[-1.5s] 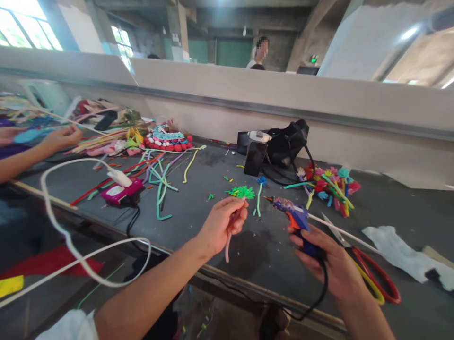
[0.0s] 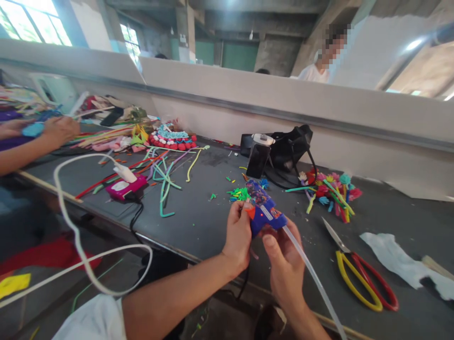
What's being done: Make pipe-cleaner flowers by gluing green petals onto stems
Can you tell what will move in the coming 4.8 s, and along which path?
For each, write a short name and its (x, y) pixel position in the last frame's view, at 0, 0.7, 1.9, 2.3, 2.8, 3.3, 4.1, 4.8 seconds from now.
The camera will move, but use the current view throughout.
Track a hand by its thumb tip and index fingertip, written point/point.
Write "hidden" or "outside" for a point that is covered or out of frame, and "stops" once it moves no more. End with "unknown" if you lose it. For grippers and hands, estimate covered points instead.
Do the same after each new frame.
green pipe-cleaner flower with pink stem: (243, 195) (247, 195) (251, 196) (251, 201) (258, 204) (259, 205) (258, 206) (255, 203)
blue hot glue gun: (265, 212) (267, 213) (302, 221) (306, 228) (301, 234) (299, 235) (296, 234) (303, 227)
left hand: (254, 204)/(250, 212) (256, 205)/(253, 209) (256, 205)/(252, 211) (254, 209)/(251, 213) (259, 214)/(254, 218) (259, 215)/(254, 219) (260, 215)/(255, 220) (256, 212)/(253, 217)
right hand: (268, 234)/(273, 218) (295, 238)/(287, 237) (291, 225)/(287, 221) (293, 232)/(285, 242) (284, 238)/(284, 250) (279, 237)/(286, 249) (275, 238)/(281, 240) (290, 233)/(281, 240)

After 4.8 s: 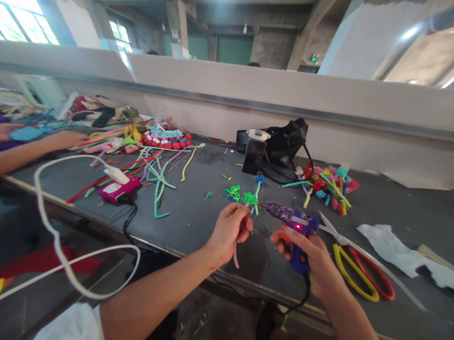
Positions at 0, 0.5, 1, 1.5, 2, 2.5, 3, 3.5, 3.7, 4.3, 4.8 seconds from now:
green pipe-cleaner flower with pink stem: (249, 200) (229, 187) (218, 182) (214, 179) (211, 177) (222, 181) (245, 193) (255, 202) stops
blue hot glue gun: (297, 224) (290, 224) (283, 229) (276, 230) (275, 239) stops
left hand: (250, 209)/(248, 214) (233, 196)/(229, 202) (221, 190)/(218, 195) (217, 188)/(216, 191) (214, 187)/(212, 190) (225, 190)/(222, 194) (246, 200)/(240, 207) (256, 208)/(252, 215) (256, 210)/(253, 216) stops
right hand: (285, 229)/(277, 237) (286, 235)/(287, 236) (283, 240)/(282, 238) (281, 238)/(283, 250) (251, 201)/(248, 205) unknown

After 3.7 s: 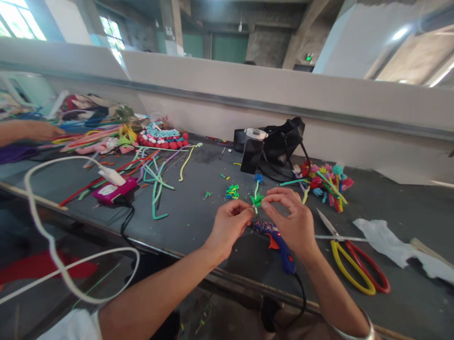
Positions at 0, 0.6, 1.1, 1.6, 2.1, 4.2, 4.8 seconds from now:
green pipe-cleaner flower with pink stem: (255, 201) (257, 203) (255, 203) (256, 199) (255, 198) (224, 180) (218, 179)
left hand: (256, 209)/(253, 215) (256, 211)/(255, 216) (256, 212)/(254, 216) (255, 206)/(252, 212) (255, 206)/(251, 215) (227, 189)/(226, 193) (221, 188)/(220, 191)
right hand: (267, 203)/(264, 205) (266, 203)/(264, 206) (265, 204)/(264, 206) (273, 201)/(271, 198) (264, 206)/(262, 206) unknown

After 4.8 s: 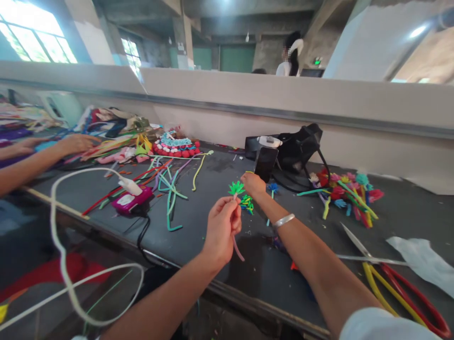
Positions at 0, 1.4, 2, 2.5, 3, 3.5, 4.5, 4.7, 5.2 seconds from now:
green pipe-cleaner flower with pink stem: (236, 191) (264, 202) (263, 202) (267, 207) (270, 209) (270, 209) (272, 212) (273, 212) (268, 208)
blue hot glue gun: (282, 246) (282, 246) (329, 238) (371, 227) (411, 241) (341, 237) (333, 239) (331, 240) (350, 235)
left hand: (241, 201)/(239, 203) (266, 213)/(265, 215) (266, 214)/(264, 215) (269, 216)/(268, 220) (274, 219)/(271, 225) (272, 219)/(270, 225) (274, 222)/(273, 226) (274, 221)/(273, 226) (268, 218)/(269, 222)
right hand: (239, 181)/(241, 179) (336, 254)/(333, 263) (320, 253)/(313, 247) (354, 236)/(337, 226) (393, 240)/(356, 225) (323, 239)/(312, 246) (312, 242)/(307, 237) (311, 242)/(307, 241) (332, 242)/(332, 241)

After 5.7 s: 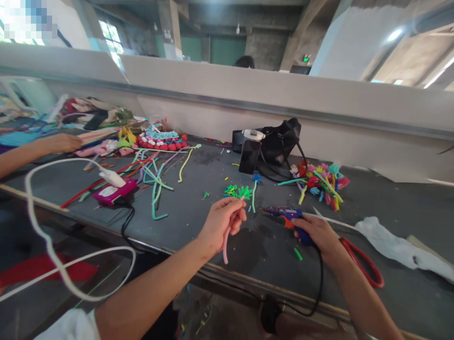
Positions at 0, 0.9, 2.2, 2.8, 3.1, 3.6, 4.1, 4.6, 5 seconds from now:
green pipe-cleaner flower with pink stem: (244, 195) (245, 195) (255, 205) (257, 209) (257, 209) (258, 210) (258, 210) (259, 210) (257, 205)
short green pipe-cleaner petal: (298, 253) (298, 253) (272, 226) (263, 211) (262, 212) (263, 212) (263, 212) (263, 212) hidden
left hand: (244, 203)/(245, 207) (245, 204)/(245, 208) (256, 212)/(255, 217) (260, 216)/(256, 222) (261, 217)/(257, 223) (261, 219)/(257, 225) (262, 219)/(259, 225) (263, 219)/(260, 225) (259, 213)/(257, 217)
right hand: (291, 219)/(291, 224) (296, 239)/(303, 246) (274, 221)/(272, 213) (270, 213)/(268, 212) (268, 212)/(267, 212) (269, 212)/(267, 213) (270, 212)/(267, 214) (272, 212)/(267, 212) (281, 209)/(278, 207)

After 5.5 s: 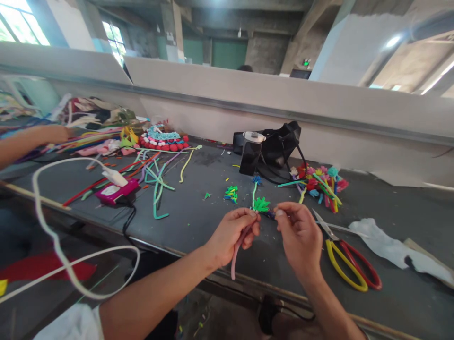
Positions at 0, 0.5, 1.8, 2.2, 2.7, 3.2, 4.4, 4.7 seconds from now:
green pipe-cleaner flower with pink stem: (260, 207) (254, 203) (260, 209) (261, 211) (259, 205) (250, 198) (216, 183) (219, 182)
left hand: (259, 215)/(259, 219) (254, 212)/(254, 215) (260, 216)/(258, 223) (262, 219)/(260, 226) (259, 212)/(259, 220) (252, 209)/(252, 214) (222, 190)/(223, 193) (224, 191)/(224, 194)
right hand: (281, 211)/(281, 209) (306, 209)/(302, 204) (270, 214)/(268, 218) (271, 213)/(271, 217) (293, 209)/(288, 208) (348, 208)/(338, 231) (240, 201)/(241, 209) (237, 204)/(236, 207)

